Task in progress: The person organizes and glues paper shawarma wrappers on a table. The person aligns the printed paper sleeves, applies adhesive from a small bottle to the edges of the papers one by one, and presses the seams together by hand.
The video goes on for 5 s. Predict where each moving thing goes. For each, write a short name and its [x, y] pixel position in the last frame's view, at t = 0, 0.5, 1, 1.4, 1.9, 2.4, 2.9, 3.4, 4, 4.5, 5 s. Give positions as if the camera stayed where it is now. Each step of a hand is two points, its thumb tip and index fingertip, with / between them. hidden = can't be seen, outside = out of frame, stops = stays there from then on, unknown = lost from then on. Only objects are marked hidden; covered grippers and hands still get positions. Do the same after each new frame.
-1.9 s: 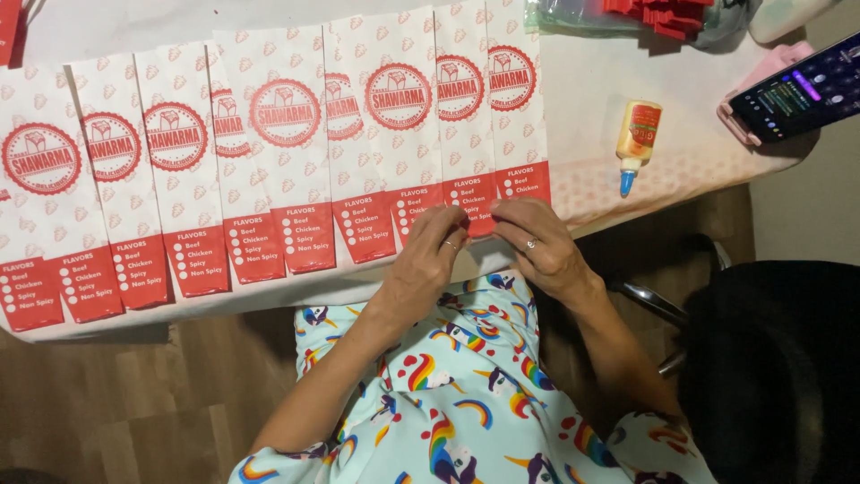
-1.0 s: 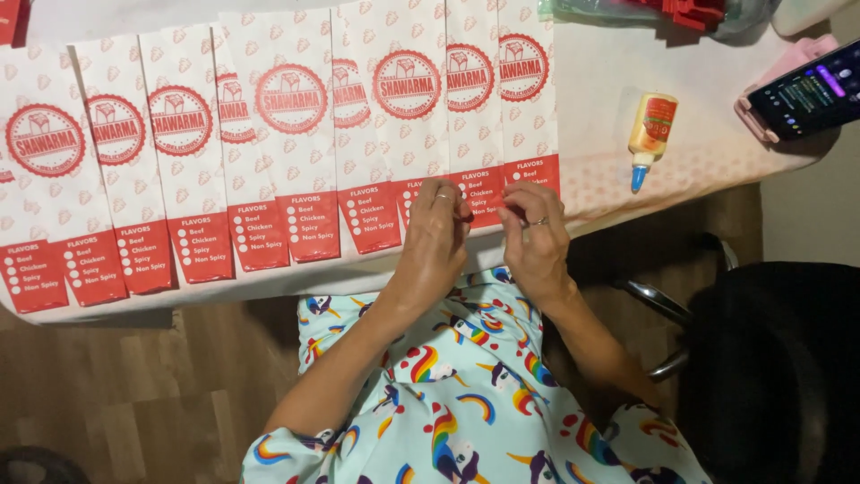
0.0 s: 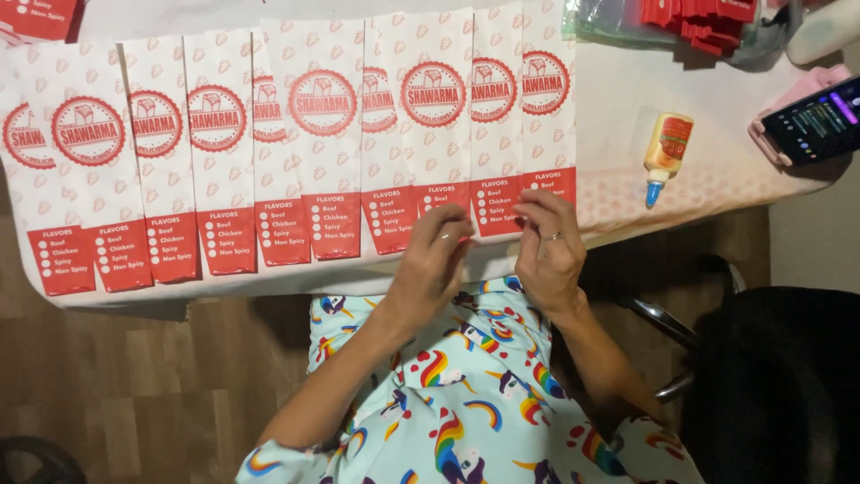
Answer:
left hand: [469, 239]/[474, 230] [432, 246]/[432, 239] [433, 238]/[427, 243] [433, 235]/[426, 234] [447, 231]/[430, 232] [434, 236]/[431, 234] [379, 255]/[372, 232] [373, 255]/[373, 249] [378, 244]/[373, 251] [372, 246]/[365, 243] [369, 240]/[369, 231]
right hand: [529, 213]/[517, 206] [459, 246]/[454, 235] [459, 236]/[464, 236] [453, 232]/[465, 226] [459, 228]/[463, 226] [438, 232]/[458, 220] [421, 244]/[415, 230] [398, 251]/[399, 242] [401, 240]/[411, 242] [396, 237]/[405, 226] [410, 236]/[408, 231]

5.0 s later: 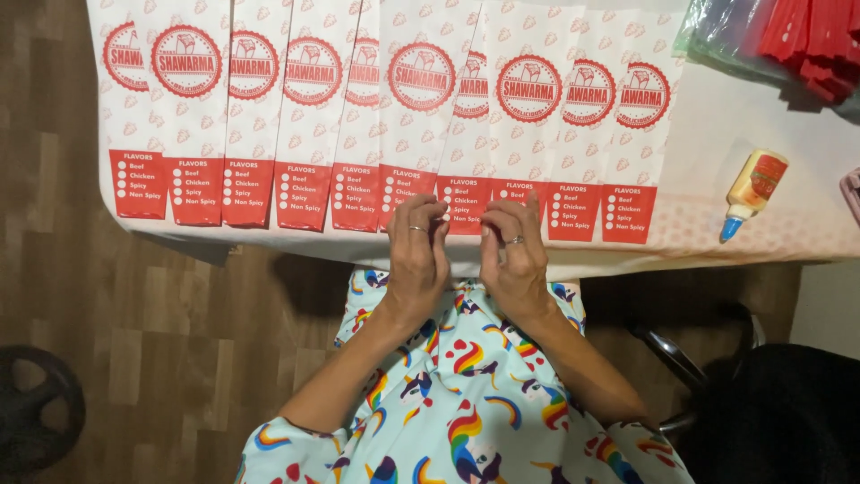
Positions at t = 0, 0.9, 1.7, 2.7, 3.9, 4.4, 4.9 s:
left hand: [443, 221]/[445, 212] [381, 232]/[388, 213] [384, 236]/[387, 231] [389, 222]/[382, 212] [396, 225]/[387, 207] [367, 231]/[376, 217] [326, 233]/[328, 214]
right hand: [483, 224]/[483, 219] [405, 240]/[408, 220] [417, 238]/[422, 233] [401, 223]/[412, 210] [442, 241]/[423, 231] [414, 232]/[425, 230] [356, 235]/[362, 221]

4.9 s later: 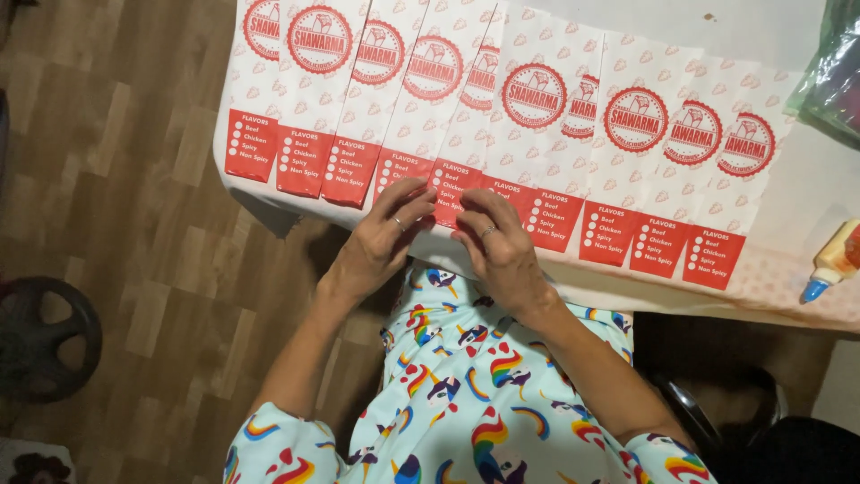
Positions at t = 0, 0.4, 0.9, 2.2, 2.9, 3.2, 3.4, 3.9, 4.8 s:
left hand: [427, 221]/[436, 204] [431, 217]/[433, 211] [429, 214]/[425, 217] [429, 207]/[419, 195] [419, 207]/[421, 194] [420, 209]/[423, 195] [431, 210]/[416, 191] [428, 207]/[420, 190] [369, 210]/[370, 188]
right hand: [451, 229]/[459, 217] [454, 225]/[459, 221] [454, 222]/[460, 227] [440, 212]/[459, 208] [445, 258]/[440, 236] [465, 255]/[455, 244] [461, 259]/[454, 247] [453, 260]/[441, 246] [392, 220]/[395, 204]

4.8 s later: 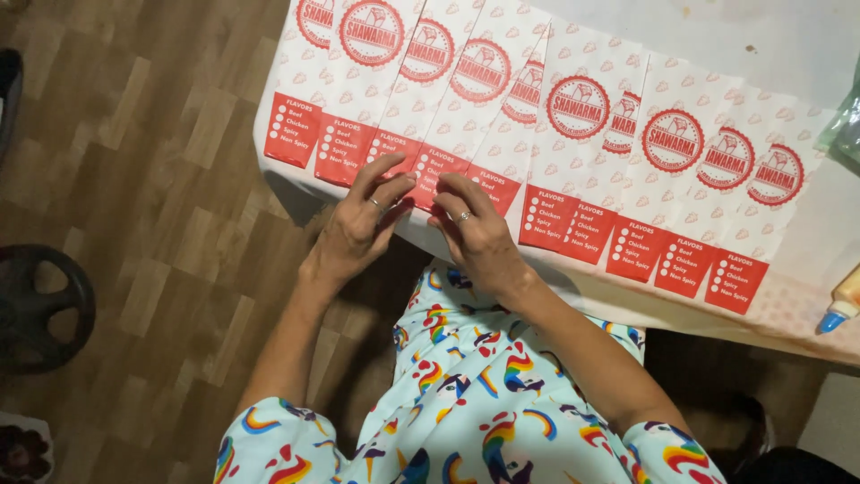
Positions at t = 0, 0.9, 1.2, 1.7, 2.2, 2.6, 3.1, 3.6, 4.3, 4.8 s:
left hand: [409, 203]/[415, 180] [409, 200]/[409, 198] [409, 205]/[406, 200] [413, 200]/[408, 200] [414, 196]/[399, 183] [411, 195]/[391, 175] [425, 199]/[385, 181] [400, 189]/[385, 181] [405, 184]/[382, 180] [477, 222]/[443, 203]
right hand: [429, 215]/[434, 199] [433, 211]/[442, 206] [434, 214]/[441, 212] [438, 207]/[448, 213] [437, 207]/[443, 210] [439, 241]/[422, 221] [452, 247]/[438, 229] [442, 242]/[422, 221] [457, 250]/[436, 231] [502, 243]/[485, 230]

